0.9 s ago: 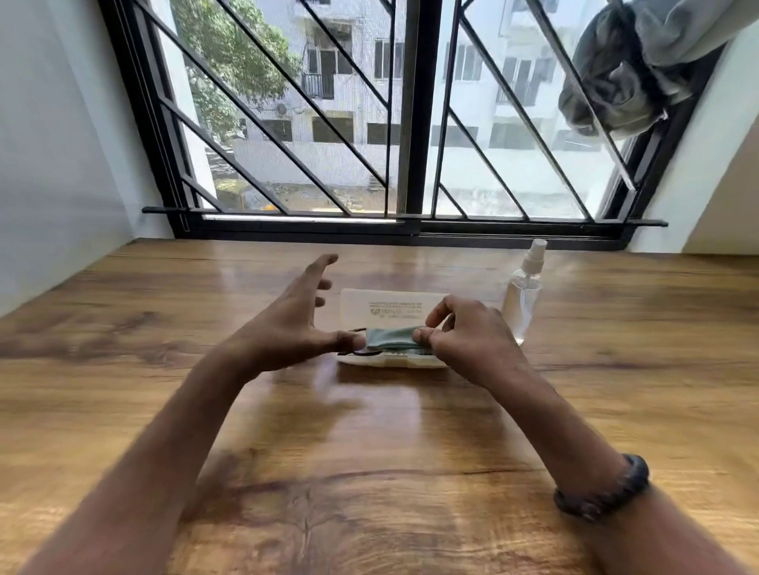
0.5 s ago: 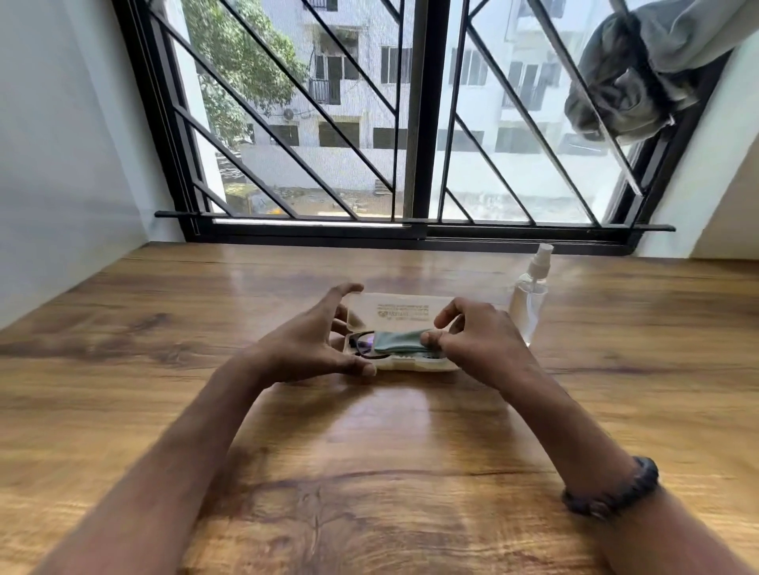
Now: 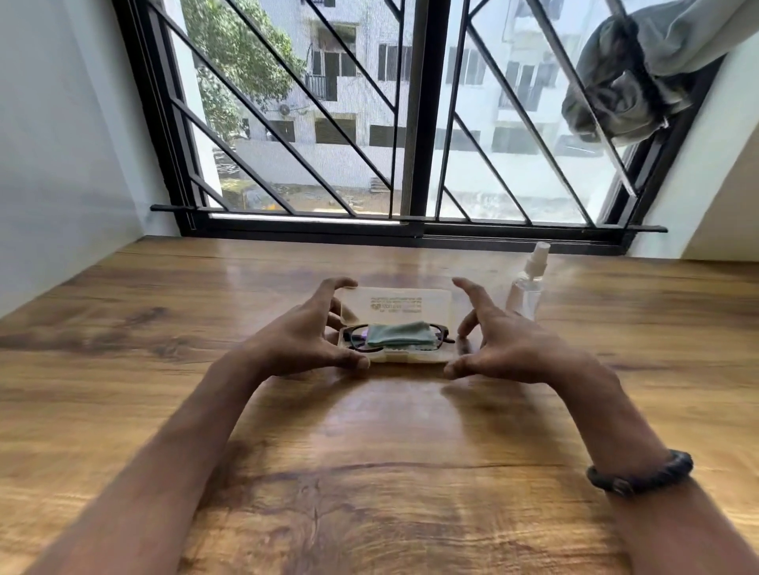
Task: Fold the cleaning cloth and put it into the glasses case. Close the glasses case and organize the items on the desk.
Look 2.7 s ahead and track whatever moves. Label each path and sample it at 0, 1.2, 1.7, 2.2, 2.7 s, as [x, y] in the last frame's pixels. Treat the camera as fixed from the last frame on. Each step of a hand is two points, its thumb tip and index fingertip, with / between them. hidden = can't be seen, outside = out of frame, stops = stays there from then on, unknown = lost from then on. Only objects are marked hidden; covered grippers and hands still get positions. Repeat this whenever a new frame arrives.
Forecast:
left hand: [367, 367]/[359, 285] [370, 339]/[372, 311] [371, 341]/[374, 312] [374, 356]/[379, 309] [376, 354]/[381, 307]
right hand: [441, 375]/[449, 275] [451, 342]/[438, 322] [443, 347]/[434, 313] [539, 246]/[597, 223] [508, 318]/[526, 294]

